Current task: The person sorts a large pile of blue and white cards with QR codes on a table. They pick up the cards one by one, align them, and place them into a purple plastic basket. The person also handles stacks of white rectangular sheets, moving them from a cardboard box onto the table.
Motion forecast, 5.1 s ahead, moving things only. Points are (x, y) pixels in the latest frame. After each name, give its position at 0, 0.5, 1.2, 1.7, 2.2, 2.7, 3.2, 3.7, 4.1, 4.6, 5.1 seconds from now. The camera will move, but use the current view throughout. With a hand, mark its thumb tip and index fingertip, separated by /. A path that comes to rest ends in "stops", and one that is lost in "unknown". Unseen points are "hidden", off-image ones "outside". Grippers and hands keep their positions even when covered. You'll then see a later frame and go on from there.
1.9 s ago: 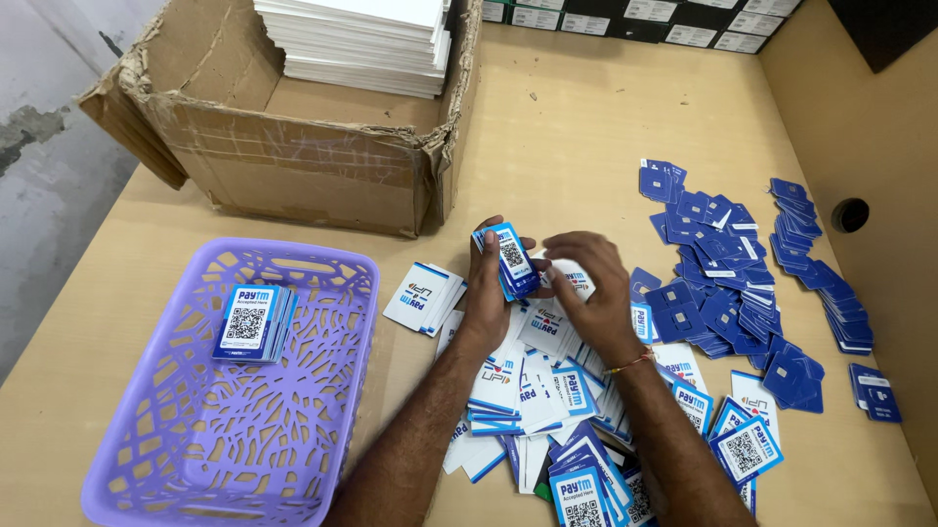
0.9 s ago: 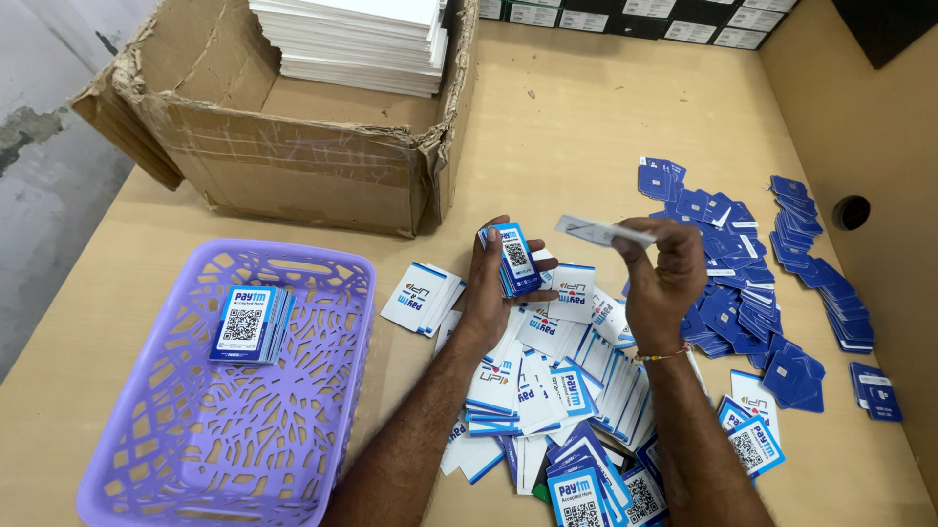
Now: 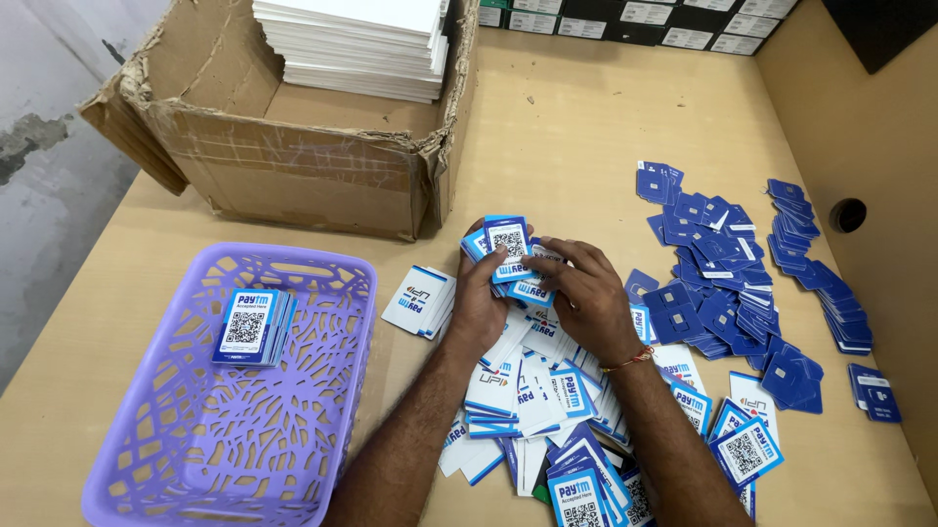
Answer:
stack of blue and white QR cards: (507, 261) (525, 260) (530, 283) (529, 277) (399, 233) (211, 340) (200, 341) (212, 328) (235, 335) (252, 336) (252, 336)
purple plastic basket: (239, 389) (239, 389) (239, 389) (239, 389) (239, 389) (239, 389) (239, 389) (235, 407) (251, 412) (232, 416) (232, 416)
left hand: (501, 244)/(497, 213) (518, 255)/(538, 245) (502, 240)/(543, 248) (505, 239)/(528, 227) (445, 249)/(494, 216) (492, 233)/(511, 224) (503, 237)/(516, 223) (506, 239)/(515, 222) (506, 236)/(517, 219) (514, 260)/(517, 239) (488, 250)/(528, 238)
right hand: (556, 281)/(549, 286) (556, 283)/(539, 277) (523, 328)/(520, 234) (522, 320)/(504, 241) (397, 299)/(383, 191) (213, 384)/(215, 316) (213, 382)/(157, 259) (225, 368)/(177, 255) (245, 383)/(199, 256) (550, 274)/(573, 234) (561, 294)/(550, 281)

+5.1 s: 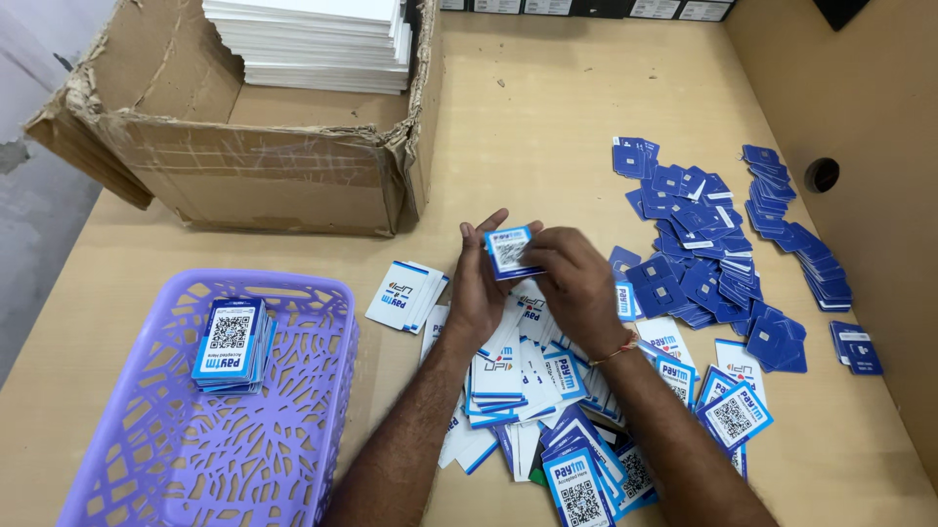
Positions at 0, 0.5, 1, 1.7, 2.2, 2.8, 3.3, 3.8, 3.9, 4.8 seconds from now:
small stack of blue and white QR cards: (511, 253) (478, 256) (434, 245) (460, 238) (484, 245) (503, 247) (478, 244) (477, 237) (483, 240) (467, 230)
blue and white Paytm QR card: hidden hidden hidden (535, 257) (545, 274) (505, 262) hidden hidden hidden hidden
blue and white Paytm QR card: hidden hidden hidden hidden hidden hidden (528, 258) (543, 252) (546, 218) hidden
left hand: (465, 231)/(505, 216) (465, 236)/(462, 214) (425, 226)/(420, 210) (456, 235)/(435, 206) (479, 239)/(480, 202) (505, 224)/(507, 206) (464, 234)/(463, 207) (478, 243)/(462, 200) (473, 237)/(468, 205) (460, 229)/(452, 196)
right hand: (539, 268)/(527, 256) (516, 284)/(532, 236) (489, 361)/(476, 298) (533, 273)/(543, 247) (571, 297)/(545, 249) (532, 264)/(509, 262) (518, 295)/(533, 226) (564, 245)/(569, 235) (558, 253)/(563, 249) (539, 245)/(547, 238)

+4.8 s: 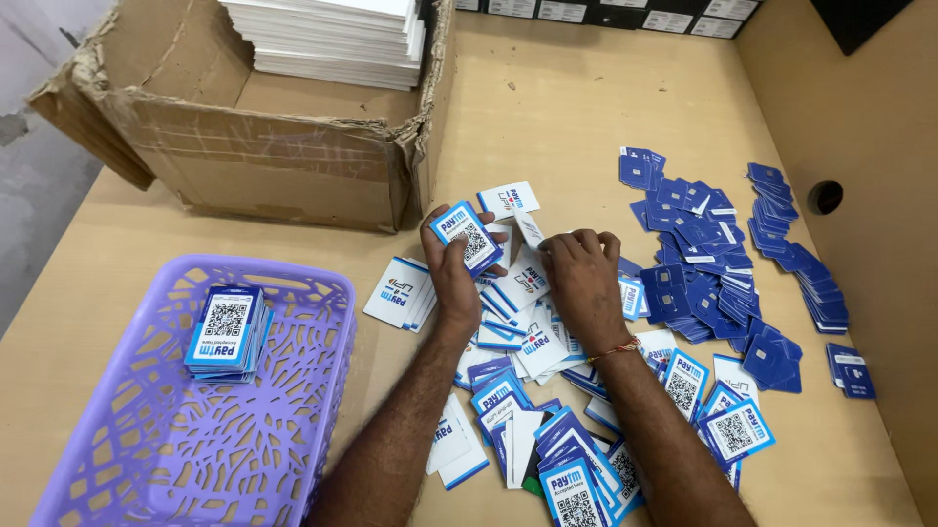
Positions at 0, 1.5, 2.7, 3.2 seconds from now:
small stack of blue and white QR cards: (466, 239) (485, 244) (480, 243) (464, 241)
left hand: (460, 238)/(453, 204) (462, 225)/(477, 211) (471, 224)/(474, 199) (452, 225)/(450, 203)
right hand: (538, 257)/(545, 250) (547, 258)/(544, 255) (518, 280)/(499, 258) (526, 268)/(532, 222)

